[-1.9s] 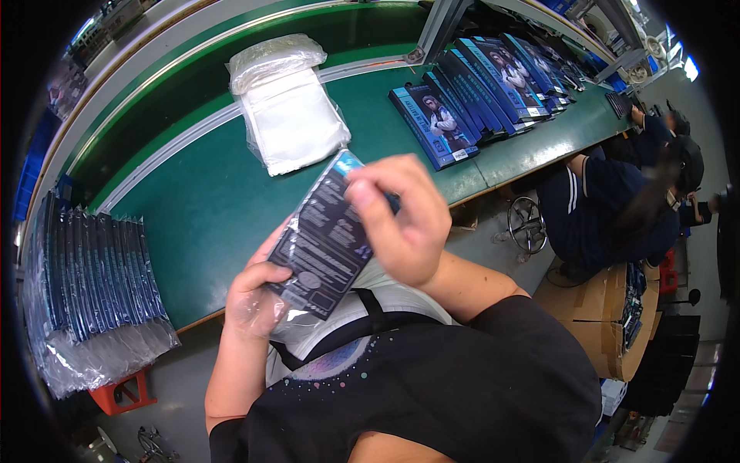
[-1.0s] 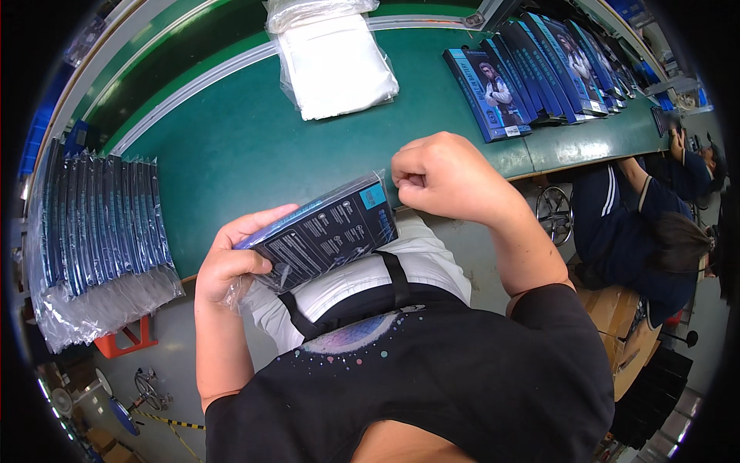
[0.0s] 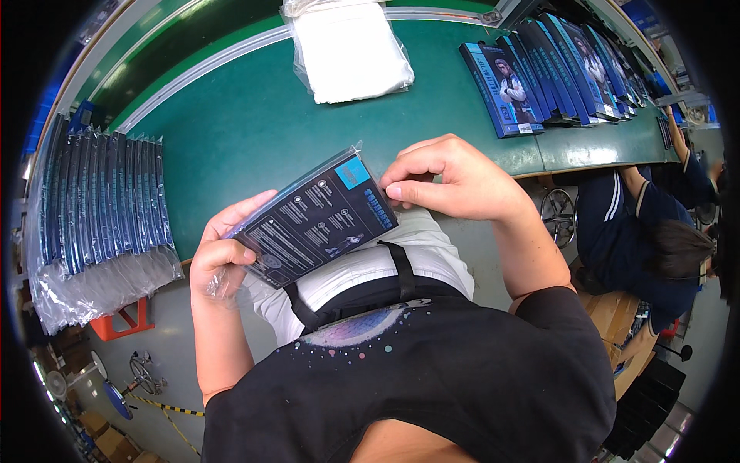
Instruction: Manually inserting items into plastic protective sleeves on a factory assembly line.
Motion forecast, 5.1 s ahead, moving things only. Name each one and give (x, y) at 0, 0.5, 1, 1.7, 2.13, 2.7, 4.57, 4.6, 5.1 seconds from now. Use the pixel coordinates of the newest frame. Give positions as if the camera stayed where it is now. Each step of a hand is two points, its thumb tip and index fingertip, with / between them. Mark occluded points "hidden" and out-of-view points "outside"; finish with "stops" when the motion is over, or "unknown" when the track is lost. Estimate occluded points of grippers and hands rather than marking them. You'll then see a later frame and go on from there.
blue product box in clear sleeve: (314, 220) (283, 204) (187, 183) (185, 190) (185, 190) (185, 190) (185, 190) (185, 190) hidden
blue product box: (504, 88) (504, 88) (469, 91) (477, 136) (432, 179) (398, 155) (331, 170) (326, 167) (182, 180)
clear plastic sleeve: hidden hidden hidden hidden (359, 43) (355, 44) (328, 176) (322, 172) (182, 183)
left hand: (240, 264)/(275, 194) (222, 257)/(235, 183) (229, 179)/(211, 151) (326, 96)/(335, 85) (321, 94)/(330, 83) (307, 88)/(311, 84) (279, 225)/(280, 174) (266, 227)/(264, 174) (209, 211)/(184, 178)
right hand: (396, 191)/(388, 189) (419, 130)/(419, 117) (454, 118)/(485, 74) (481, 105)/(437, 105) (442, 138)/(406, 114) (399, 109)/(377, 90) (421, 114)/(415, 95) (428, 112)/(419, 97) (573, 47)/(601, 36)

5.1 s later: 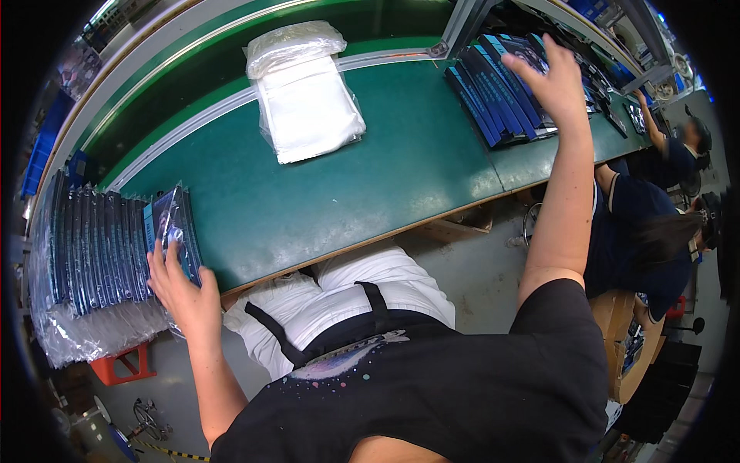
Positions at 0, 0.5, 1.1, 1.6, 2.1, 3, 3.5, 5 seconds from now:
blue product box: (526, 75) (456, 91) (431, 140) (342, 183) (332, 202) (281, 137) (377, 220) (164, 245)
blue product box: hidden (512, 95) (478, 121) (446, 146) (446, 146) (446, 146) (446, 146) (418, 141)
clear plastic sleeve: hidden hidden (310, 111) (306, 108) (308, 113) (284, 134) (375, 222) (165, 252)
left hand: (199, 264)/(174, 235) (277, 137)/(291, 123) (287, 140)/(286, 135) (272, 156)/(278, 145) (265, 168)/(276, 151) (294, 220)/(322, 194) (281, 245)/(328, 225) (283, 169)/(282, 146)
right hand: (510, 63)/(540, 42) (447, 125)/(463, 78) (438, 114)/(380, 129) (344, 152)/(320, 143) (335, 169)/(337, 148) (349, 222)/(352, 137) (285, 322)/(256, 304) (409, 144)/(432, 122)

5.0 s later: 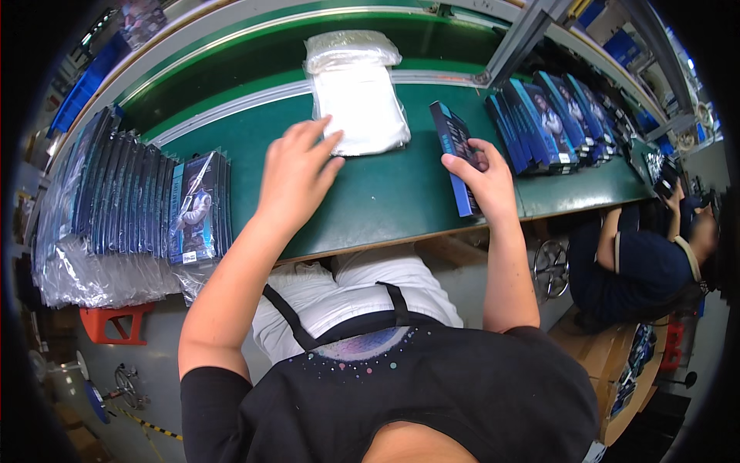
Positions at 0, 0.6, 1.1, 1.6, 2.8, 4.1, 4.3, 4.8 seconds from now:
blue product box: (458, 159) (396, 210) (395, 193) (382, 183) (368, 202) (330, 126) (325, 174) (364, 128)
clear plastic sleeve: hidden (360, 109) (359, 106) (359, 102) (358, 111) (317, 97) (296, 123) (370, 140)
left hand: (332, 160)/(335, 138) (341, 143)/(342, 136) (329, 136)/(331, 134) (321, 138)/(331, 129) (312, 159)/(322, 146) (305, 146)/(326, 128) (277, 134)/(297, 124) (371, 219)/(396, 191)
right hand: (450, 160)/(471, 144) (410, 177)/(381, 158) (400, 163)/(380, 142) (393, 158)/(389, 130) (385, 177)/(392, 140) (376, 238)/(366, 185) (379, 257)/(369, 205) (413, 200)/(427, 143)

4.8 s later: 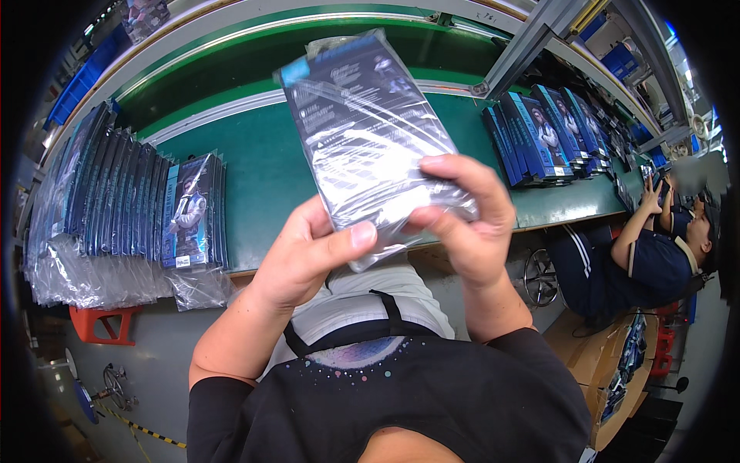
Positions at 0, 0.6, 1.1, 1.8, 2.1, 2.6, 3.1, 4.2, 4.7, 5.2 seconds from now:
blue product box: (370, 139) (397, 203) (345, 139) (303, 145) (266, 146) (272, 142) (262, 142) (228, 169) (193, 205) (189, 208)
blue product box: (539, 135) (539, 135) (539, 135) (539, 135) (539, 135) (539, 135) (539, 135) (539, 135) (539, 137) (500, 134)
clear plastic sleeve: (373, 150) (395, 209) (351, 151) (311, 159) (280, 159) (285, 161) (278, 160) (229, 174) (193, 211) (189, 216)
left hand: (374, 230)/(397, 202) (368, 195)/(395, 205) (325, 156)/(349, 148) (297, 169)/(302, 150) (271, 167)/(274, 147) (265, 161)/(273, 146) (257, 163)/(266, 147) (260, 215)/(215, 158) (245, 204)/(233, 164) (338, 154)/(349, 142)
right hand: (414, 213)/(432, 157) (369, 314)/(362, 300) (379, 236)/(397, 197) (363, 209)/(376, 192) (391, 212)/(395, 188) (341, 243)/(370, 191) (410, 204)/(405, 210) (309, 267)/(309, 231) (527, 116)/(548, 113) (503, 137)/(507, 107)

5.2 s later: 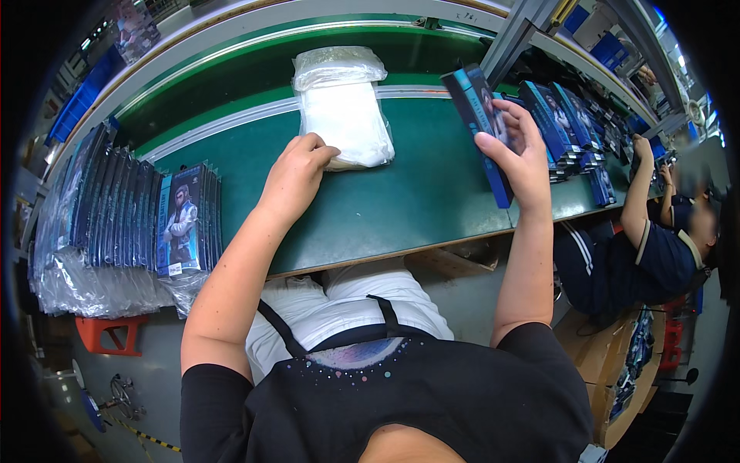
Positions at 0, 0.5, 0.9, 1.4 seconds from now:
blue product box: (483, 133) (381, 232) (373, 220) (362, 210)
left hand: (326, 164)/(336, 151) (327, 164)/(330, 154) (312, 161)/(316, 157) (315, 191)/(327, 162)
right hand: (485, 137)/(491, 106) (391, 195)/(367, 178) (379, 185)/(361, 169) (372, 183)/(375, 174)

